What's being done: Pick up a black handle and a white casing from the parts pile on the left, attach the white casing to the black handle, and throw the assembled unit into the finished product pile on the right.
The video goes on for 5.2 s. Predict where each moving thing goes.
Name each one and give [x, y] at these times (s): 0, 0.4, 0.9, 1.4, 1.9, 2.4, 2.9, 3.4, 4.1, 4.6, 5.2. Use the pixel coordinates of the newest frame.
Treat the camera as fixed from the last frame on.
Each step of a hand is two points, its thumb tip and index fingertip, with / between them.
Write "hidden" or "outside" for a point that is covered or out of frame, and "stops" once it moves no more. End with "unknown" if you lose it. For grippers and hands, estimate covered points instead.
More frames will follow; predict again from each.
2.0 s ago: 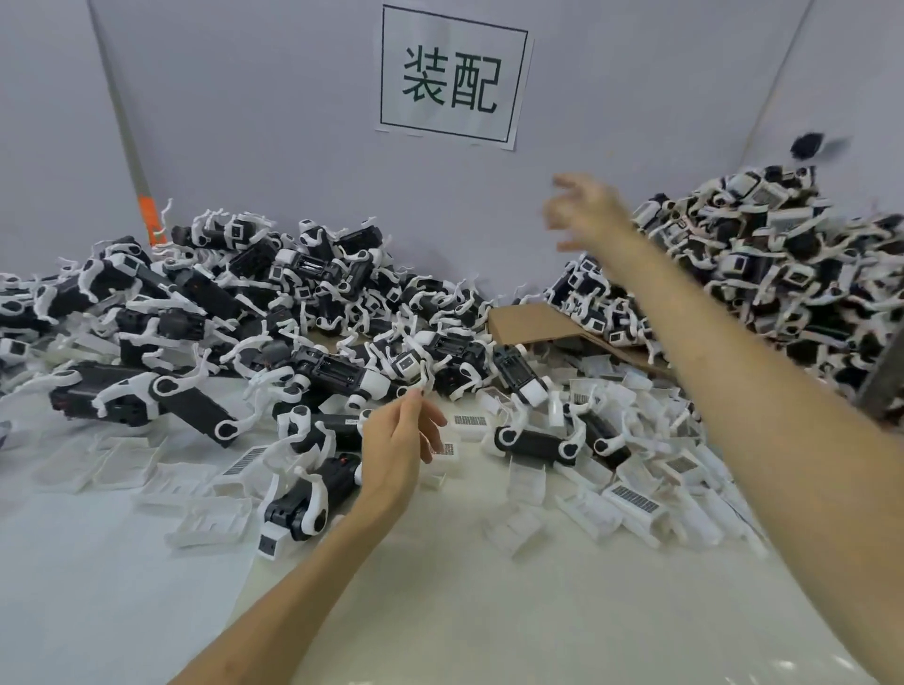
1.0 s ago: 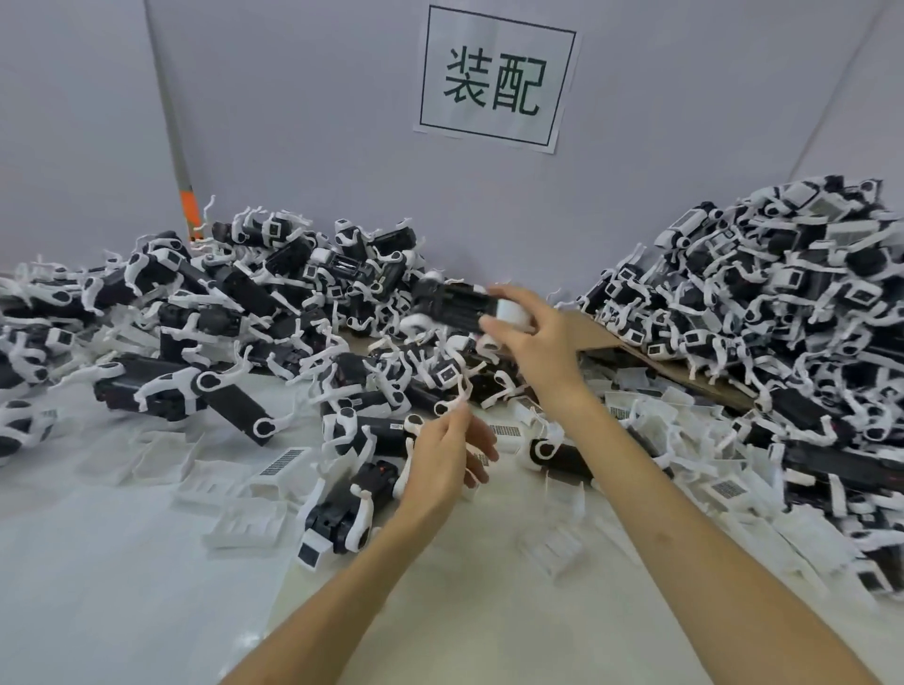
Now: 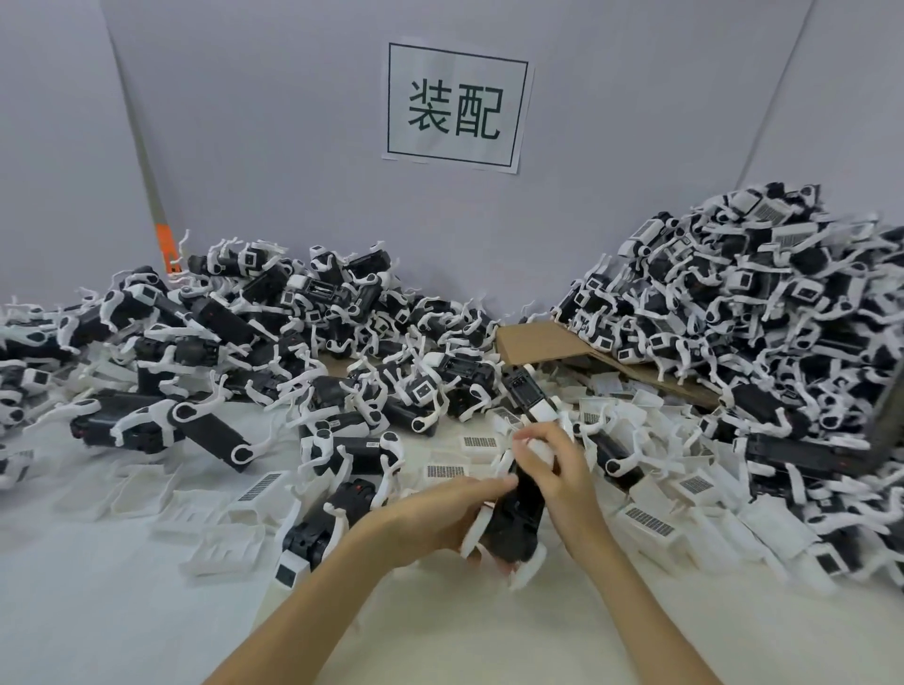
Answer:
black handle with white arms: [514, 517] [473, 432] [473, 437] [443, 417] [413, 410] [421, 412] [434, 416] [442, 421] [454, 429] [467, 432] [480, 440]
white plastic casing: [526, 553] [526, 553] [526, 553] [526, 553] [518, 537] [511, 524] [504, 511] [512, 508] [532, 462] [532, 457] [501, 433]
black handle with white arms: [545, 466] [545, 466] [547, 475] [564, 465] stops
left hand: [518, 475]/[526, 514] [484, 436]/[496, 456] [487, 440]/[485, 451] [456, 416]/[459, 429] [410, 406]/[432, 417] [420, 402]/[430, 412] [427, 411]/[449, 431] [437, 414]/[458, 434] [461, 428]/[464, 440] [457, 424]/[471, 448] [483, 444]/[493, 448]
right hand: [511, 443]/[509, 440] [537, 446]/[543, 421] [530, 478]/[529, 448] [480, 484]/[477, 468] [446, 533]/[417, 501] [478, 514]/[468, 496] [496, 481]/[484, 479] [513, 464]/[493, 468] [540, 445]/[520, 433] [544, 431]/[544, 426] [515, 455]/[518, 445]

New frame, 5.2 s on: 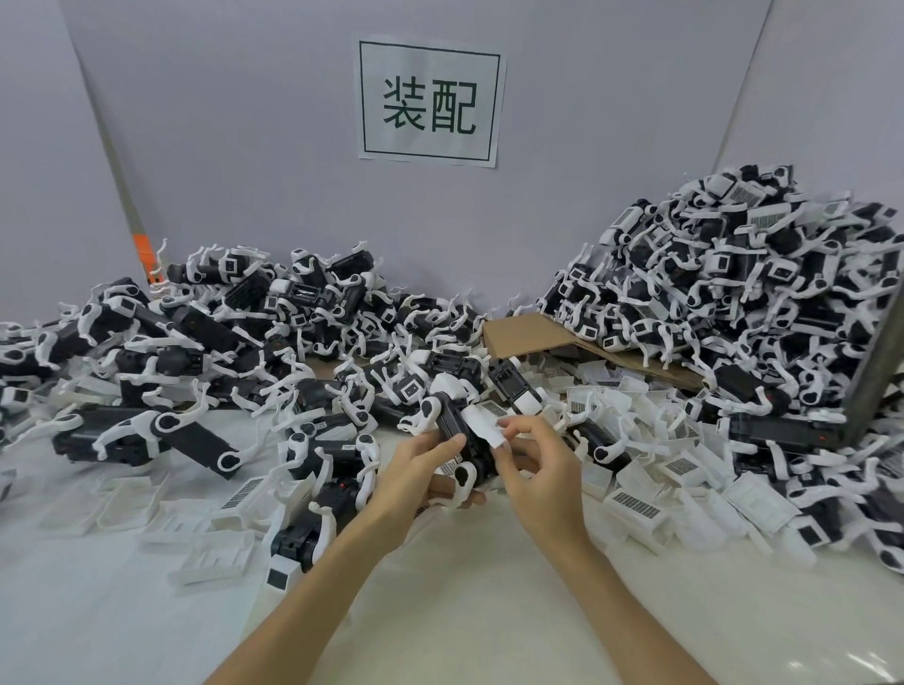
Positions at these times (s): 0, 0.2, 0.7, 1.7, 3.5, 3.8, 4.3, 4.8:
black handle with white arms: [460, 434] [464, 437] [468, 441] [478, 459] [823, 65] hidden hidden hidden
white plastic casing: [483, 425] [485, 431] [478, 431] [480, 464] [832, 55] hidden hidden hidden
black handle with white arms: [315, 394] [315, 394] [315, 394] [315, 394] [315, 394] [315, 394] [315, 394] [357, 373]
left hand: [468, 438]/[478, 442] [470, 439]/[484, 439] [475, 442]/[484, 456] [496, 472]/[501, 445] [432, 405]/[461, 442] [426, 427]/[446, 446] unknown
right hand: [500, 447]/[502, 436] [496, 449]/[496, 436] [485, 443]/[490, 437] [476, 439]/[461, 440] [756, 128]/[753, 165] [541, 293]/[555, 258] [267, 433]/[287, 369] [383, 346]/[387, 347]

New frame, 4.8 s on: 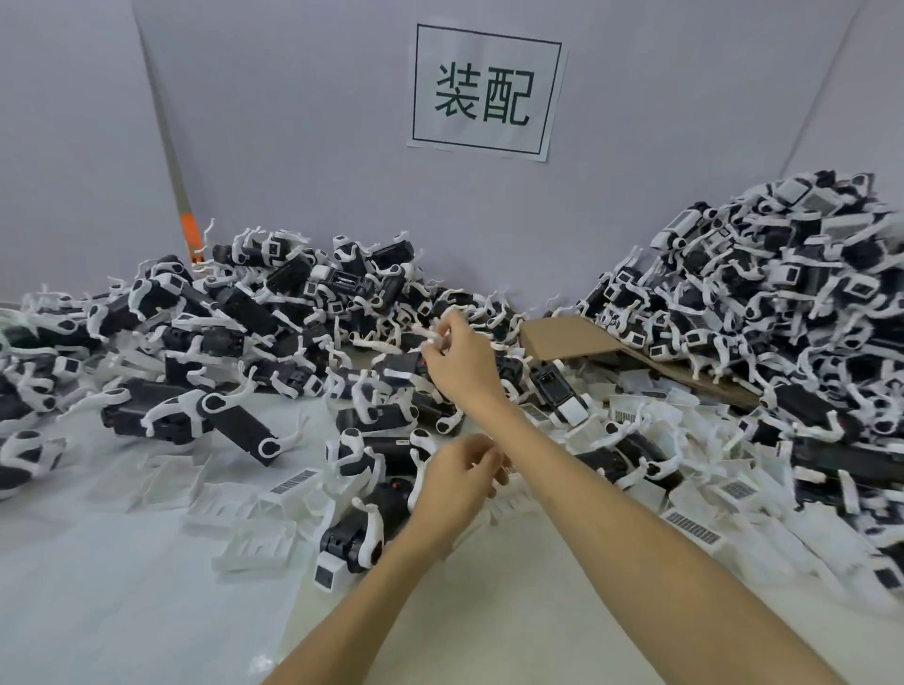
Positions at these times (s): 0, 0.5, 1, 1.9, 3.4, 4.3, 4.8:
black handle with white arms: [405, 367] [523, 373] [483, 417] [504, 417] [480, 427] [526, 465] [498, 441]
white plastic casing: [508, 482] [508, 482] hidden hidden [520, 458] hidden hidden
left hand: [489, 450]/[502, 462] [456, 391]/[497, 405] [471, 398]/[484, 414] [477, 407]/[489, 415] [479, 406]/[505, 431] [531, 451]/[514, 450] [500, 421]/[494, 433]
right hand: [431, 340]/[436, 342] [529, 397]/[541, 384] [497, 473]/[489, 416] [519, 452]/[528, 413] [505, 462]/[518, 433] [536, 441]/[555, 387] [496, 465]/[509, 405]

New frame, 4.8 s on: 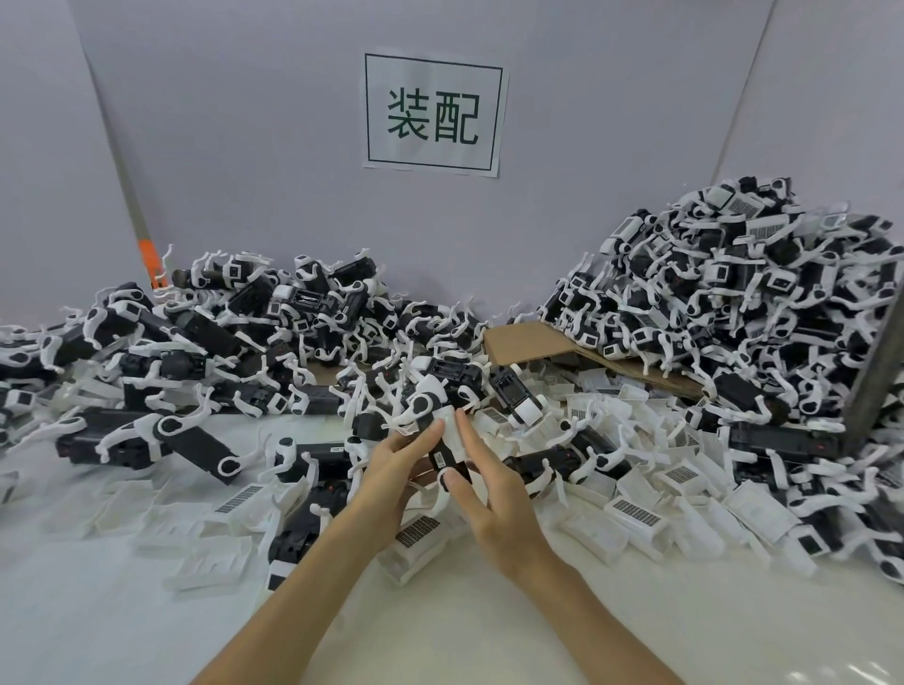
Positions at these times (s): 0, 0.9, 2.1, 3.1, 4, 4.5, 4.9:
black handle with white arms: [442, 442] [466, 451] [463, 441] [471, 450] [462, 449] [465, 449] [476, 452]
white plastic casing: hidden hidden [469, 437] [473, 449] [464, 452] [465, 454] [476, 456]
left hand: [447, 423]/[447, 436] [469, 460]/[459, 437] [439, 427]/[470, 445] [474, 442]/[460, 434] [467, 448]/[460, 437] [472, 454]/[470, 431] [483, 467]/[478, 437]
right hand: [444, 465]/[458, 408] [447, 478]/[460, 448] [470, 446]/[468, 435] [467, 455]/[465, 434] [461, 462]/[459, 430] [479, 437]/[464, 436] [482, 437]/[469, 442]

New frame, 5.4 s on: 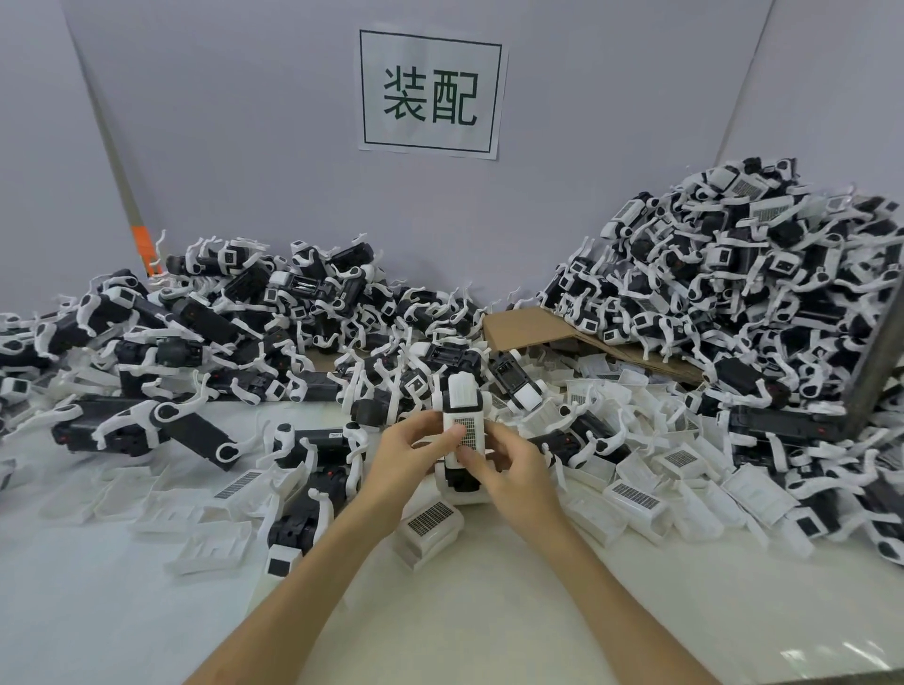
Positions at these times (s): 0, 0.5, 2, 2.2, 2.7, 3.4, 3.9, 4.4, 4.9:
black handle with white arms: [462, 432] [456, 430] [702, 64] [806, 61] hidden hidden hidden hidden hidden
white plastic casing: [463, 434] [456, 434] [712, 54] hidden hidden hidden hidden hidden hidden
black handle with white arms: [370, 408] [370, 408] [370, 408] [370, 408] [370, 408] [379, 406] [414, 425] [481, 369] [423, 409]
left hand: [461, 424]/[468, 416] [456, 417]/[470, 430] [395, 399]/[422, 424] [399, 401]/[424, 426] [394, 405]/[419, 428] [420, 425]/[437, 433] [410, 419]/[429, 420] [402, 411]/[385, 388] [427, 401]/[450, 416]
right hand: [454, 442]/[456, 418] [478, 424]/[470, 426] [717, 143]/[710, 157] [687, 200]/[673, 188] [429, 374]/[438, 336] [433, 421]/[425, 406] [443, 445]/[457, 431] [506, 410]/[524, 407] [461, 432]/[459, 425]

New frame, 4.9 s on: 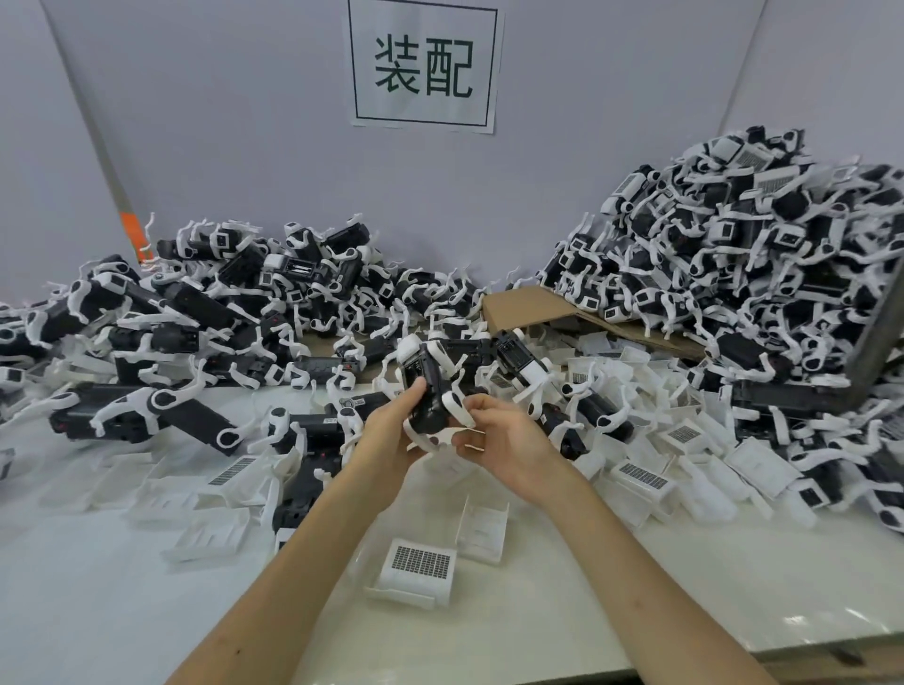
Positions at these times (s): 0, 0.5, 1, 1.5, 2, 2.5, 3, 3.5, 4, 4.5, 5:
black handle with white arms: [425, 388] [408, 397] [415, 392] [439, 400] [441, 404] [446, 406] [439, 404] stops
white plastic casing: [449, 469] [447, 457] [472, 431] [481, 411] [492, 408] [492, 402] [457, 401] [454, 389] [436, 395] stops
left hand: [428, 381]/[452, 396] [383, 373]/[429, 380] [401, 382]/[411, 375] [435, 389]/[445, 390] [437, 392]/[447, 394] [440, 393]/[452, 395] [431, 388]/[445, 391] [428, 388]/[444, 395] [421, 393]/[440, 395] [444, 388]/[451, 392] [443, 392]/[456, 390]
right hand: [464, 411]/[461, 405] [439, 466]/[443, 449] [480, 413]/[470, 415] [483, 388]/[464, 393] [498, 398]/[476, 376] [504, 392]/[495, 368] [477, 415]/[457, 384] [466, 401]/[460, 376] [457, 406]/[449, 377] [453, 406]/[441, 382] [450, 402]/[449, 387]

